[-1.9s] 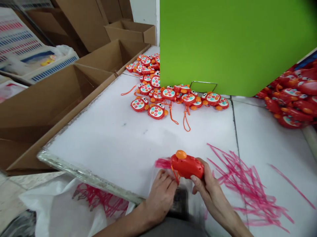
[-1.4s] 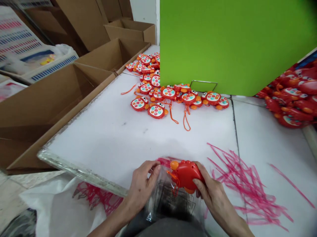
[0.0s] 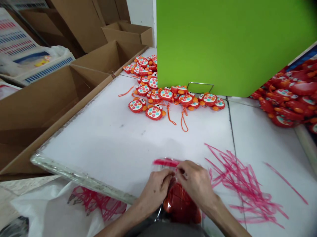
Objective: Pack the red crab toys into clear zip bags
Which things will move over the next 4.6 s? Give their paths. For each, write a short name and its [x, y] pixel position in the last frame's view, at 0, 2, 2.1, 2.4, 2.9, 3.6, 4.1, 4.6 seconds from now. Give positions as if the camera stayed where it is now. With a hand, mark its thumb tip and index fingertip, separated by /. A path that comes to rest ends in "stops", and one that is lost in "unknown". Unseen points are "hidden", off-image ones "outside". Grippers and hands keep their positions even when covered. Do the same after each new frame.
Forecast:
red crab toy: [180, 203] [91, 122] [28, 88] hidden hidden hidden hidden hidden
red crab toy: [154, 113] [154, 113] [154, 113] [154, 113] [159, 127] [182, 138] [202, 170] [203, 197]
clear plastic bag: [179, 201] [84, 123] [26, 86] hidden hidden hidden hidden hidden
left hand: [171, 176]/[178, 179] [69, 134]/[57, 133] [89, 133]/[86, 122] [181, 190]/[180, 177] [179, 187]/[180, 184] [180, 195]/[182, 185] [181, 185]/[183, 183] [177, 182]/[183, 177]

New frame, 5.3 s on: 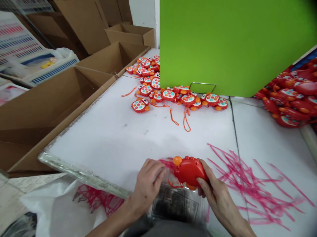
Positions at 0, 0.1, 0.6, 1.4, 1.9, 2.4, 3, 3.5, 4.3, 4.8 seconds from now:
red crab toy: [190, 171] [189, 172] [181, 204] [178, 202] [178, 203] [179, 199] [180, 196] [183, 197] [181, 194] [141, 155]
clear plastic bag: [176, 197] [175, 198] [179, 200] [177, 198] [178, 199] [179, 197] [179, 192] [181, 193] [179, 193] [137, 153]
pink peel-off strip: hidden hidden hidden hidden hidden [180, 175] [242, 179] hidden hidden hidden
left hand: [166, 171]/[169, 168] [164, 167]/[167, 164] [172, 169]/[174, 174] [172, 174]/[180, 174] [173, 174]/[180, 174] [172, 175]/[177, 175] [168, 172]/[171, 176] [169, 173]/[171, 176] [162, 175]/[163, 182] unknown
right hand: [201, 180]/[199, 161] [200, 180]/[198, 160] [187, 183]/[185, 188] [177, 170]/[174, 173] [177, 170]/[174, 173] [188, 175]/[186, 174] [248, 180]/[247, 181] [224, 183]/[220, 175] [200, 180]/[196, 185] [225, 188]/[217, 188]

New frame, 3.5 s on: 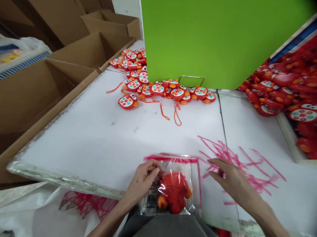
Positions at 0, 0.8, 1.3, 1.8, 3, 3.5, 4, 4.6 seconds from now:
red crab toy: [174, 191] [174, 189] [126, 151] [54, 94] hidden hidden hidden hidden
red crab toy: [127, 101] [127, 101] [127, 101] [127, 101] [123, 101] [168, 123] [178, 126] [200, 171]
clear plastic bag: [172, 187] [172, 189] [124, 152] [52, 95] hidden hidden hidden hidden
left hand: [161, 168]/[163, 171] [154, 171]/[155, 178] unknown
right hand: [214, 172]/[210, 165] [192, 171]/[188, 176] [215, 176]/[207, 177] [233, 189]/[226, 172] unknown

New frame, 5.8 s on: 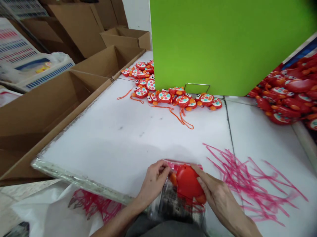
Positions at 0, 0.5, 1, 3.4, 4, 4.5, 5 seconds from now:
red crab toy: [189, 182] [182, 202] [187, 200] hidden hidden hidden hidden
red crab toy: [182, 101] [182, 101] [182, 101] [182, 101] [196, 125] [202, 174] [186, 166]
clear plastic bag: [179, 196] [181, 197] [186, 194] hidden hidden hidden hidden
clear plastic bag: hidden hidden hidden [183, 161] [183, 161] [183, 161] [183, 190]
left hand: [171, 167]/[172, 173] [175, 175]/[181, 179] [172, 174]/[176, 178] [183, 169]/[186, 167] [183, 181]/[184, 181] [177, 183]/[182, 169] [183, 184]/[186, 186]
right hand: [199, 180]/[190, 166] [181, 174]/[178, 178] [226, 172]/[225, 172] [182, 109]/[185, 92] [196, 126]/[197, 120] [210, 173]/[205, 161] [195, 173]/[192, 159]

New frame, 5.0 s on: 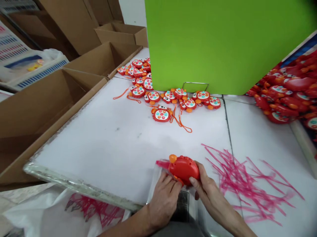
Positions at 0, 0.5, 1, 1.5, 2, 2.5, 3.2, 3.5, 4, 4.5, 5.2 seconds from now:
red crab toy: [184, 169] [185, 174] [179, 207] [180, 203] [181, 202] [182, 199] [183, 201] [129, 150] [134, 35] hidden hidden
red crab toy: [162, 115] [162, 115] [162, 115] [162, 115] [162, 115] [162, 115] [162, 115] [162, 115] [159, 115] [168, 125] [200, 187]
clear plastic bag: [180, 200] [175, 199] [178, 201] [177, 199] [179, 197] [184, 192] [185, 198] [125, 151] [128, 28] hidden hidden
pink peel-off strip: hidden hidden hidden hidden [187, 170] [231, 175] hidden hidden hidden hidden hidden
left hand: [181, 188]/[184, 189] [167, 165]/[170, 168] [172, 170]/[172, 174] [171, 172]/[179, 173] [171, 175]/[175, 181] [169, 173]/[170, 176] [166, 178]/[166, 184] [121, 160]/[116, 163] [177, 194]/[181, 179] [177, 197]/[182, 193] [175, 185]/[180, 183]
right hand: [193, 177]/[190, 162] [198, 178]/[192, 160] [185, 185]/[180, 186] [176, 172]/[173, 177] [198, 167]/[195, 168] [241, 180]/[236, 178] [203, 184]/[198, 189] [236, 181]/[233, 167] [170, 125]/[161, 115] [171, 130]/[167, 119] [208, 187]/[201, 174]

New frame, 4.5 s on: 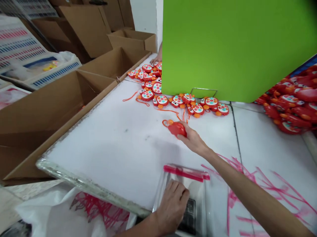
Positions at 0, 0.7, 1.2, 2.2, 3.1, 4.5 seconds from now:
red crab toy: [177, 129] [211, 195] [206, 179] [193, 183] [198, 211] [193, 215]
clear plastic bag: [185, 199] [185, 199] [185, 199] [194, 211] [200, 205] [196, 211]
left hand: [185, 203]/[189, 199] [183, 191]/[188, 188] [187, 196]/[192, 193] [191, 200]/[189, 200] [179, 180]/[179, 186] [184, 184]/[191, 191]
right hand: [180, 134]/[177, 123] [219, 195]/[211, 181] [216, 185]/[208, 172] [202, 192]/[200, 171] [207, 190]/[201, 194] [190, 182]/[186, 186]

